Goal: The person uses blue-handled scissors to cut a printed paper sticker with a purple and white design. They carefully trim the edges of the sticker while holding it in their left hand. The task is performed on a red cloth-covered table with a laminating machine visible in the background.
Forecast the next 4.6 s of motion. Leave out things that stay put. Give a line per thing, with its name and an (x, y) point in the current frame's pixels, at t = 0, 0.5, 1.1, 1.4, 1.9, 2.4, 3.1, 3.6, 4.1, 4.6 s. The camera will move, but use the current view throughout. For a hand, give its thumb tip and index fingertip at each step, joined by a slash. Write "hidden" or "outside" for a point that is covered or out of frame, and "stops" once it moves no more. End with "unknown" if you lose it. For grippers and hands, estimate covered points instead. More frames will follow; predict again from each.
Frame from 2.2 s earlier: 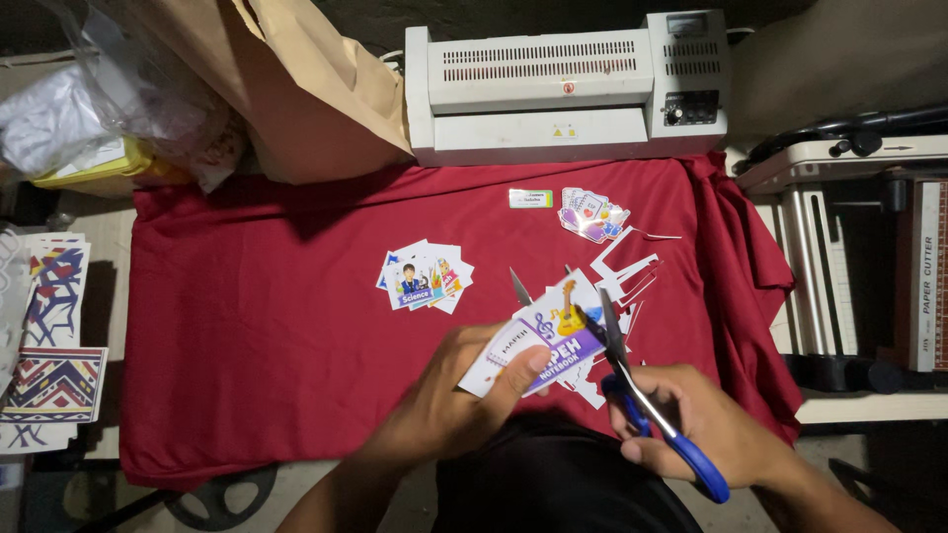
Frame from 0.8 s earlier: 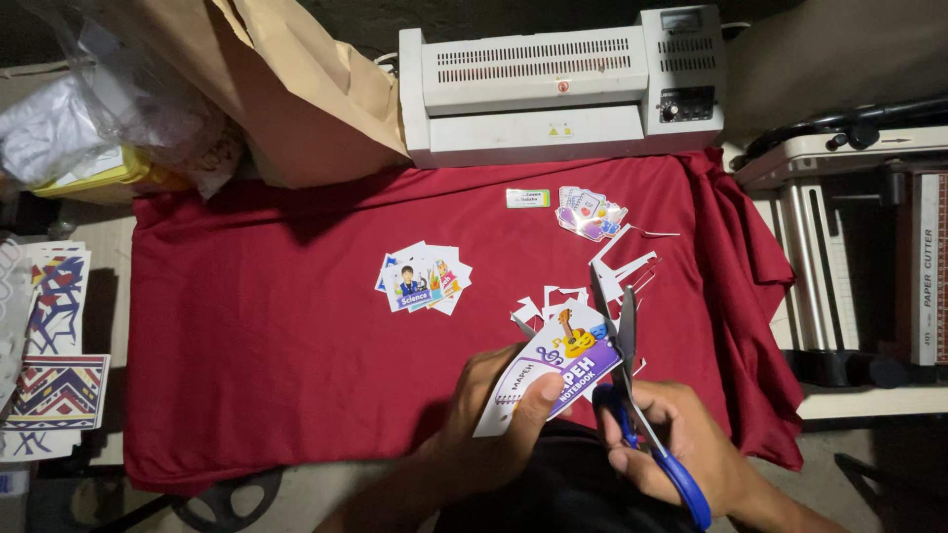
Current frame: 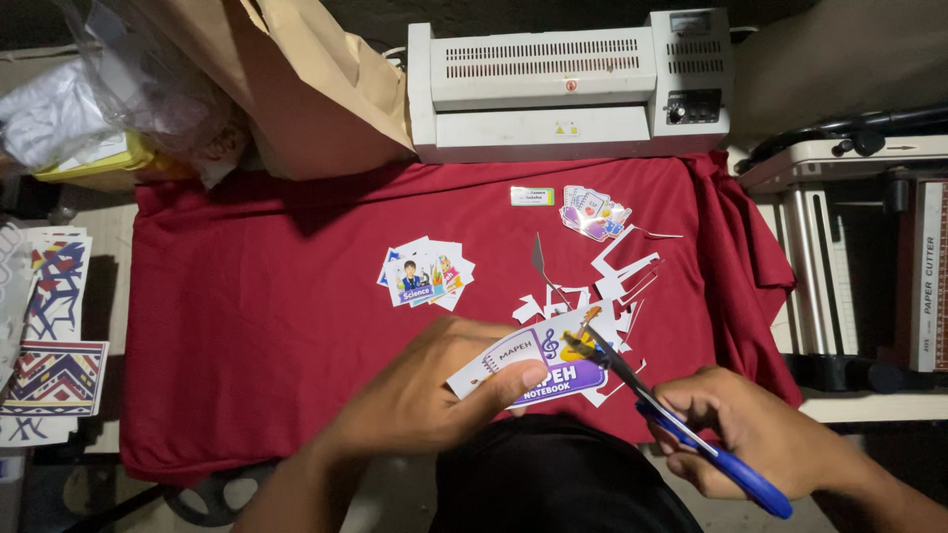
blue-handled scissors: (655, 406) (663, 406) (651, 403) (641, 405) (629, 410) (634, 406) (658, 401) (597, 404) (610, 402) (626, 405)
purple and white MAPEH notebook sticker: (539, 360) (544, 355) (553, 360) (557, 361) (571, 369) (569, 367) (549, 375) (513, 327) (527, 329) (537, 330)
left hand: (535, 370)/(504, 398) (540, 362)/(495, 387) (549, 369)/(530, 396) (555, 373)/(543, 400) (577, 382)/(585, 407) (570, 378)/(571, 391) (543, 381)/(521, 401) (541, 346)/(561, 347) (550, 345)/(559, 357) (552, 351)/(551, 372)
right hand: (683, 472)/(683, 458) (707, 468)/(713, 443) (662, 472)/(652, 442) (629, 466)/(627, 439) (597, 450)/(597, 425) (607, 445)/(616, 434) (680, 468)/(673, 451) (577, 451)/(586, 441) (592, 462)/(594, 438) (633, 477)/(635, 450)

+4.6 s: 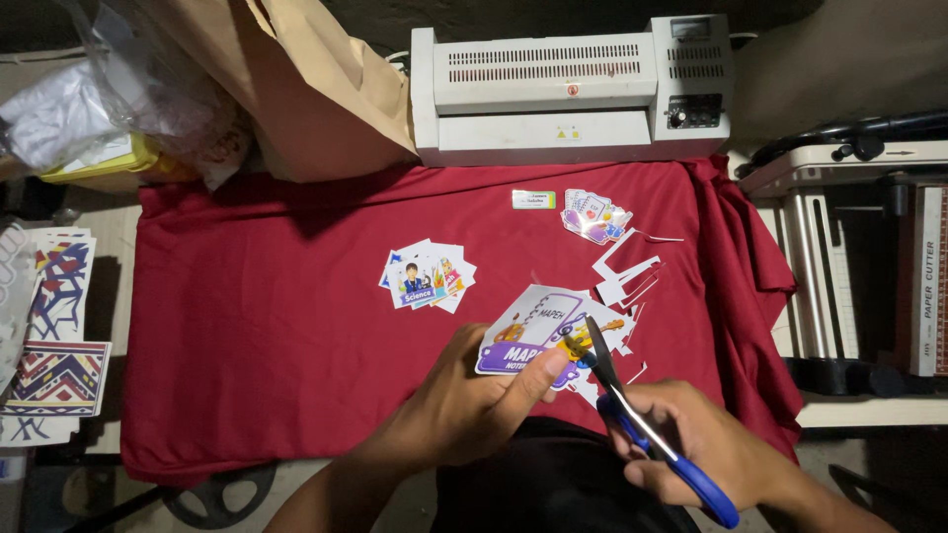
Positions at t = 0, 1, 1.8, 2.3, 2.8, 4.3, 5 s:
blue-handled scissors: (628, 412) (639, 414) (632, 415) (627, 416) (622, 425) (645, 424) (641, 428)
purple and white MAPEH notebook sticker: (539, 336) (552, 341) (550, 337) (550, 367) (566, 376) (567, 383) (575, 392)
left hand: (554, 358)/(553, 378) (561, 364)/(547, 391) (556, 353)/(566, 366) (568, 382)/(583, 381) (589, 385)/(599, 396) (579, 397)/(587, 404) (549, 369)/(547, 349)
right hand: (636, 484)/(638, 457) (656, 478)/(659, 463) (634, 487)/(638, 460) (613, 481)/(609, 453) (590, 463)/(591, 442) (631, 487)/(628, 457) (630, 487)/(630, 462)

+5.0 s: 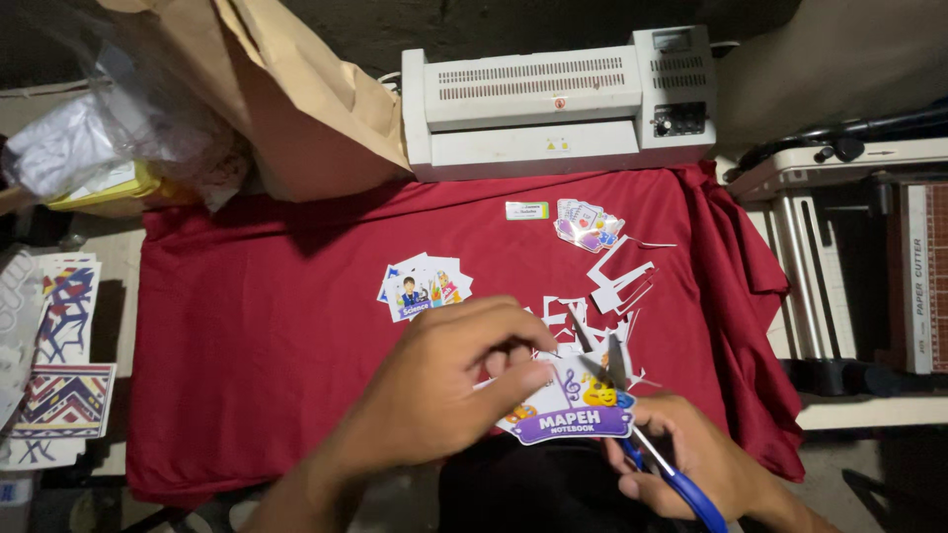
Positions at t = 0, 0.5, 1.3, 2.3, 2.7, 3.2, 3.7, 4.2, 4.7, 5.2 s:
blue-handled scissors: (637, 434) (628, 435) (631, 436) (638, 437) (650, 433) (662, 422) (619, 400) (618, 401) (623, 402) (629, 400)
purple and white MAPEH notebook sticker: (566, 397) (579, 402) (613, 418) (615, 425) (608, 430) (588, 441) (555, 366) (539, 370) (535, 374) (531, 376)
left hand: (540, 375)/(538, 357) (583, 368)/(567, 379) (599, 378)/(589, 383) (596, 384)/(569, 401) (592, 388)/(560, 405) (581, 399)/(547, 409) (587, 394)/(584, 349) (546, 361)/(566, 364) (545, 364)/(560, 364) (542, 372)/(556, 367)
right hand: (628, 493)/(627, 469) (610, 482)/(610, 458) (607, 473)/(593, 451) (619, 469)/(603, 442) (634, 476)/(617, 458) (679, 478)/(681, 473) (590, 436)/(586, 419) (590, 453)/(589, 427) (605, 459)/(614, 439) (627, 465)/(635, 451)

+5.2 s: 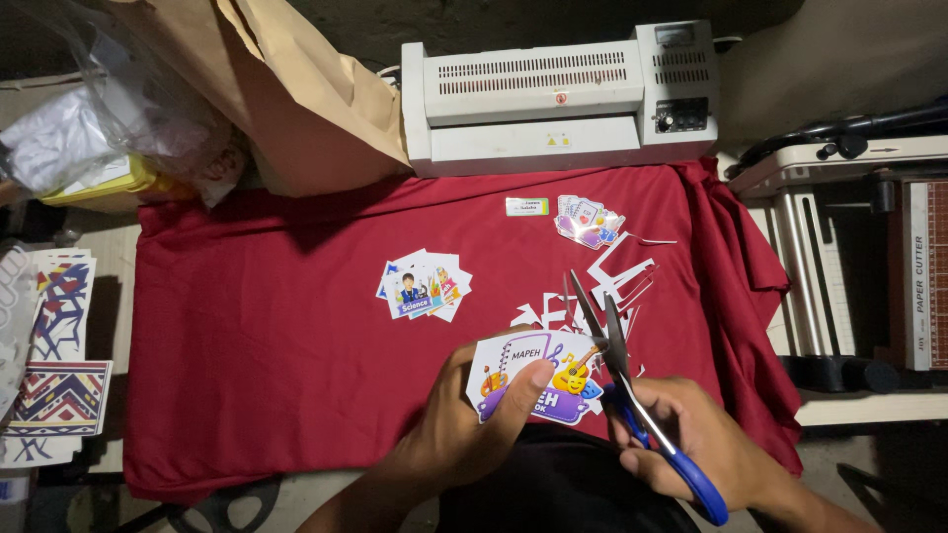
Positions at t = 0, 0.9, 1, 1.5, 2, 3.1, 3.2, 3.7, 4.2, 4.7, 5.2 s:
blue-handled scissors: (631, 400) (636, 409) (635, 411) (613, 409) (606, 416) (605, 419) (604, 419) (607, 419) (607, 417) (613, 417) (617, 418)
purple and white MAPEH notebook sticker: (532, 376) (519, 356) (514, 350) (539, 295) (561, 310) (584, 297) (584, 297) (587, 288) (606, 297) (618, 308) (617, 308)
left hand: (543, 372)/(557, 367) (532, 359)/(543, 348) (529, 350)/(540, 348) (568, 353)/(578, 345) (550, 349)/(563, 360) (552, 350)/(560, 357) (552, 349)/(564, 357) (536, 342)/(516, 358) (540, 333)/(523, 352) (551, 337)/(522, 352) (550, 340)/(522, 355)
right hand: (629, 466)/(637, 451) (659, 478)/(662, 462) (658, 482)/(665, 466) (594, 464)/(603, 450) (586, 476)/(582, 447) (595, 488)/(608, 472) (596, 488)/(610, 474) (601, 488)/(613, 475) (603, 482)/(618, 475) (612, 482)/(625, 475) (621, 488)/(635, 476)

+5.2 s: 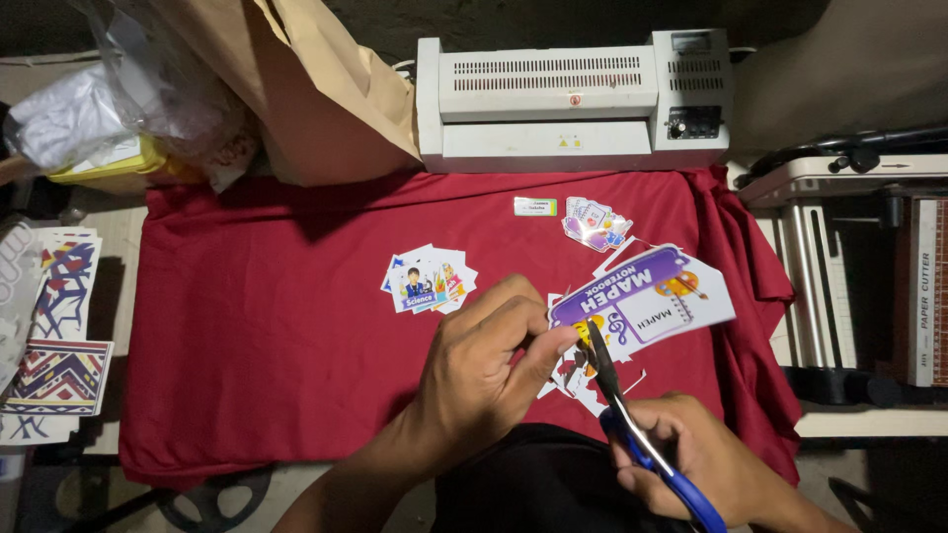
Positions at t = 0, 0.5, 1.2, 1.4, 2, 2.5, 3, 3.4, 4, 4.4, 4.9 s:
blue-handled scissors: (624, 416) (623, 420) (623, 417) (619, 416) (625, 416) (632, 415) (632, 419) (636, 425) (638, 431) (645, 427) (650, 425)
purple and white MAPEH notebook sticker: (637, 303) (645, 308) (641, 304) (635, 306) (636, 309) (616, 315) (584, 343) (585, 358) (598, 381) (591, 377) (580, 370)
left hand: (569, 333)/(540, 347) (581, 347)/(551, 358) (579, 344)/(554, 357) (584, 349)/(562, 340) (596, 342)/(567, 351) (598, 362)/(593, 361) (590, 363)/(601, 354) (587, 379)/(606, 385) (606, 392)/(623, 376) (592, 390)/(623, 383) (584, 388)/(600, 392)
right hand: (625, 486)/(640, 474) (615, 497)/(616, 467) (605, 480)/(616, 464) (605, 477)/(614, 463) (608, 481)/(608, 454) (614, 480)/(612, 453) (610, 480)/(607, 448) (616, 486)/(616, 458) (603, 472)/(587, 414) (624, 479)/(626, 453) (649, 488)/(650, 469)

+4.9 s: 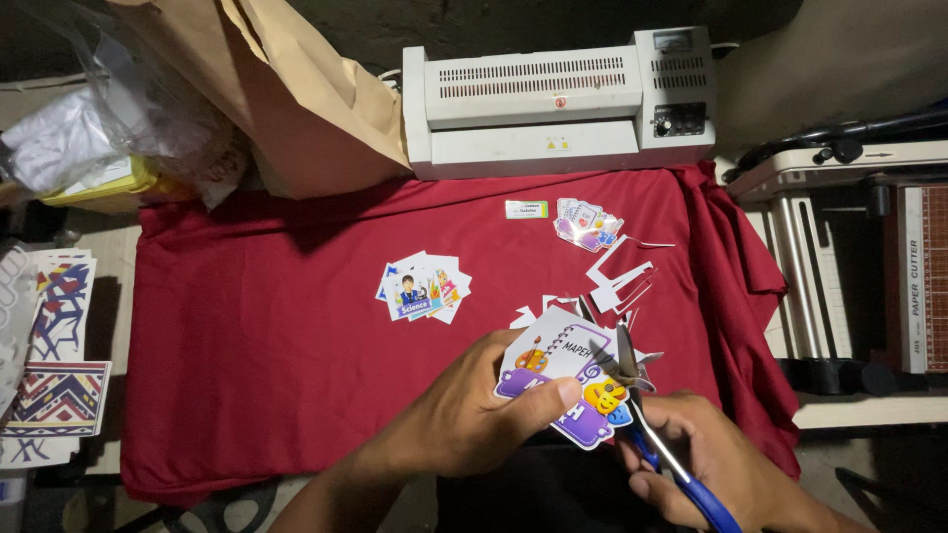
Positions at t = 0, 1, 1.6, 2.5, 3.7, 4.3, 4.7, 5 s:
blue-handled scissors: (643, 426) (626, 415) (632, 422) (635, 420) (625, 425) (629, 425) stops
purple and white MAPEH notebook sticker: (566, 375) (582, 330) (617, 330) (625, 337) (586, 349) (585, 362) (612, 383) (619, 385)
left hand: (570, 393)/(587, 396) (575, 368)/(562, 410) (571, 352)/(551, 365) (574, 356)/(572, 367) (579, 356)/(588, 355) (566, 351)/(567, 352) (588, 385)/(602, 391) (593, 389)/(599, 401)
right hand: (644, 490)/(644, 471) (598, 466)/(602, 444) (636, 492)/(638, 467) (636, 497)/(635, 467) (613, 493)/(608, 463) (614, 488)/(611, 458) (607, 472)/(601, 443) (599, 466)/(598, 436)

